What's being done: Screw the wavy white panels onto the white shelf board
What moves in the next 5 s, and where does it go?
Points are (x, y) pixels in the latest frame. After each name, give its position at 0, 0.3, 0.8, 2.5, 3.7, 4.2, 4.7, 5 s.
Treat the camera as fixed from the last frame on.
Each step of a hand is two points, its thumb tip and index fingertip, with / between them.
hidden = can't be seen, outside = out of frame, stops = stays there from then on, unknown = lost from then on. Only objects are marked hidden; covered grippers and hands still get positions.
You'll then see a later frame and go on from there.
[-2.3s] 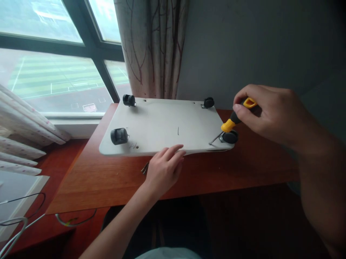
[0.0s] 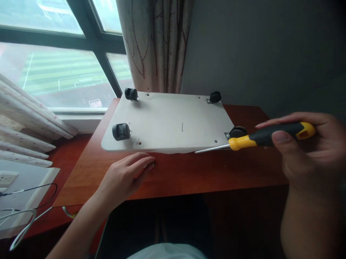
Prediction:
yellow and black screwdriver: (250, 141) (236, 156) (223, 170) (254, 71) (217, 72) (213, 70) (214, 68) (214, 67)
dark metal screw: (147, 165) (147, 165) (149, 163) (199, 97) hidden (199, 96) stops
left hand: (149, 168)/(155, 161) (144, 171)/(144, 168) (148, 170)/(148, 167) (196, 93)/(201, 88) (194, 105)/(200, 100) (175, 147)/(183, 139) (165, 161)/(173, 150) (165, 162)/(173, 148)
right hand: (269, 132)/(280, 121) (250, 152)/(257, 144) (236, 166)/(239, 159) (274, 51)/(284, 34) (218, 61)/(220, 52) (213, 59)/(216, 49) (211, 53)/(215, 51) (213, 54)/(215, 53)

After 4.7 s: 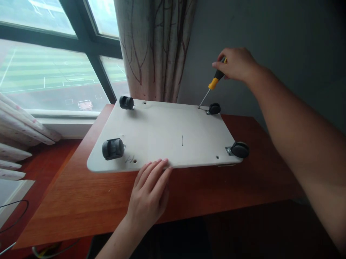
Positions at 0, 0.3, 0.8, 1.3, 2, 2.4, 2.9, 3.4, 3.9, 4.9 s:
right hand: (213, 66)/(217, 64) (215, 67)/(217, 66) (211, 69)/(218, 67) (211, 66)/(211, 66) (214, 67)/(217, 67) (210, 70)/(215, 66) (214, 73)/(215, 69) (214, 75)/(216, 69) (212, 74)/(220, 69) (215, 74)/(217, 72)

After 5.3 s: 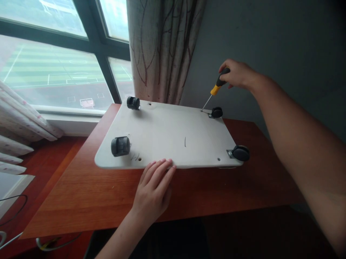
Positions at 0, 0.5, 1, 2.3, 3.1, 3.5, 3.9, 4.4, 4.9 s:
yellow and black screwdriver: (216, 88) (215, 89) (217, 88) (216, 88) (214, 89) (216, 90) (216, 91) (157, 180) (118, 178)
left hand: (166, 180)/(178, 167) (166, 181)/(178, 168) (166, 181)/(177, 168) (166, 181)/(177, 168) (166, 181)/(177, 168) (166, 182)/(177, 168) (161, 187)/(172, 172) (152, 201)/(150, 180) (117, 185)/(95, 158)
right hand: (218, 80)/(219, 74) (211, 79)/(217, 76) (214, 77)/(222, 76) (217, 79)/(218, 67) (212, 79)/(217, 70) (215, 78)/(220, 72) (227, 71)/(230, 64) (142, 191)/(151, 160) (152, 189)/(148, 180)

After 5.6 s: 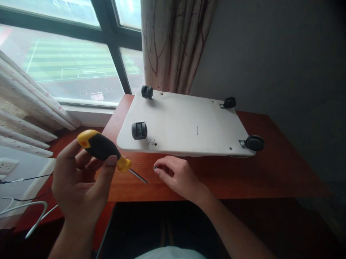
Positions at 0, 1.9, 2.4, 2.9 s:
right hand: (157, 170)/(155, 168) (184, 171)/(178, 165) stops

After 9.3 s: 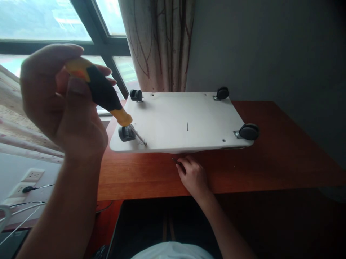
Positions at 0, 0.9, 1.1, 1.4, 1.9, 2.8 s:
left hand: (85, 84)/(77, 58) (106, 87)/(88, 55) (129, 112)/(88, 58) (110, 95)/(92, 54) unknown

